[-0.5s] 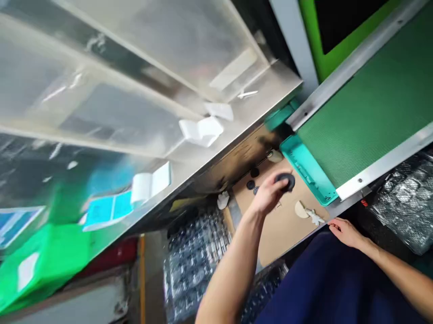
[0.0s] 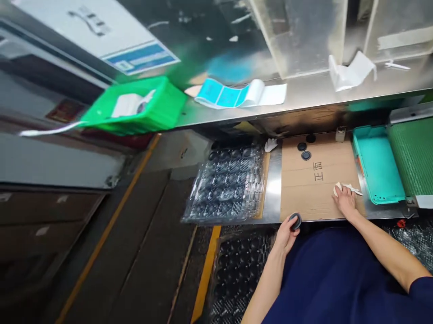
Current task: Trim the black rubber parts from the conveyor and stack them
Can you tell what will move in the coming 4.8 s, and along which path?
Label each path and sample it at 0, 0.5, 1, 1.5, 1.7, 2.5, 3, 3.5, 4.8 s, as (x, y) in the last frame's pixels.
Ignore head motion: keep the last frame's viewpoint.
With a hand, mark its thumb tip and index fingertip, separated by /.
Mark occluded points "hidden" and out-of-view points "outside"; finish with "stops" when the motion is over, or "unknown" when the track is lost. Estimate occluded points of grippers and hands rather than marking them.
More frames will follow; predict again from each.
round black rubber cap: (295, 221) (296, 199) (309, 193) (302, 190) (302, 187) (304, 188) (305, 187) (304, 188) (309, 192)
cream half-round sponge: (337, 190) (305, 202) (317, 179) (319, 187) (314, 191) (320, 185) (319, 189) (313, 192) (315, 188)
left hand: (298, 217)/(298, 214) (297, 193)/(305, 192) (305, 188)/(312, 187) (300, 187)/(306, 184) (301, 184)/(306, 182) (303, 183)/(310, 182) (303, 182)/(311, 181) (303, 184)/(310, 182) (305, 188)/(312, 186)
right hand: (334, 196)/(337, 187) (305, 206)/(302, 201) (319, 182)/(319, 178) (318, 184)/(320, 185) (313, 192)/(318, 188) (319, 183)/(324, 181) (318, 188)/(319, 186) (314, 196)/(316, 184) (313, 190)/(316, 183)

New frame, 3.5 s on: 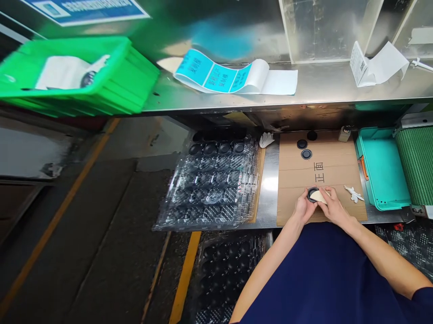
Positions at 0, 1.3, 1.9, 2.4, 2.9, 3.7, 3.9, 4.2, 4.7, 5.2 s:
round black rubber cap: (312, 194) (314, 198) (313, 198) (311, 199) (309, 195) (303, 196) (308, 195) (306, 193) (308, 193) (303, 199)
cream half-round sponge: (318, 196) (320, 191) (331, 186) (330, 192) (329, 193) (329, 201) stops
left hand: (308, 187)/(315, 186) (309, 191)/(317, 190) (306, 192)/(315, 190) (305, 194)/(313, 189) (303, 190)/(310, 186) (299, 188)/(311, 190) (302, 187)/(313, 187) (317, 200)/(299, 179) (319, 197)/(299, 179) (306, 190)/(297, 188)
right hand: (320, 201)/(321, 188) (318, 195)/(320, 186) (332, 187)/(332, 181) (331, 193)/(331, 187) (332, 192)/(332, 187) (331, 201)/(332, 196) (331, 201)/(332, 196) (331, 201)/(332, 196) (331, 201)/(332, 197) (334, 201)/(335, 197)

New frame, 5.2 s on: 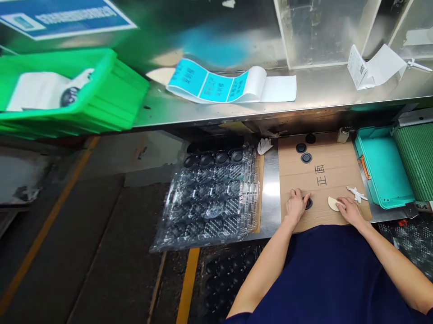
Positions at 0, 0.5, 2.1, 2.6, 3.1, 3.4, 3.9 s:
round black rubber cap: (308, 203) (308, 187) (299, 173) (293, 218) (288, 265) (283, 254) (287, 247)
red-handled scissors: (403, 222) (403, 222) (395, 209) (365, 240) (306, 301) (259, 299) (260, 272)
left hand: (310, 194)/(301, 193) (309, 188)/(310, 183) (307, 175)/(303, 171) (330, 290)/(326, 265) (289, 259)/(292, 252) (281, 251)/(284, 247) (291, 252)/(291, 244)
right hand: (339, 204)/(339, 199) (361, 226)/(359, 225) (383, 219)/(386, 216) unknown

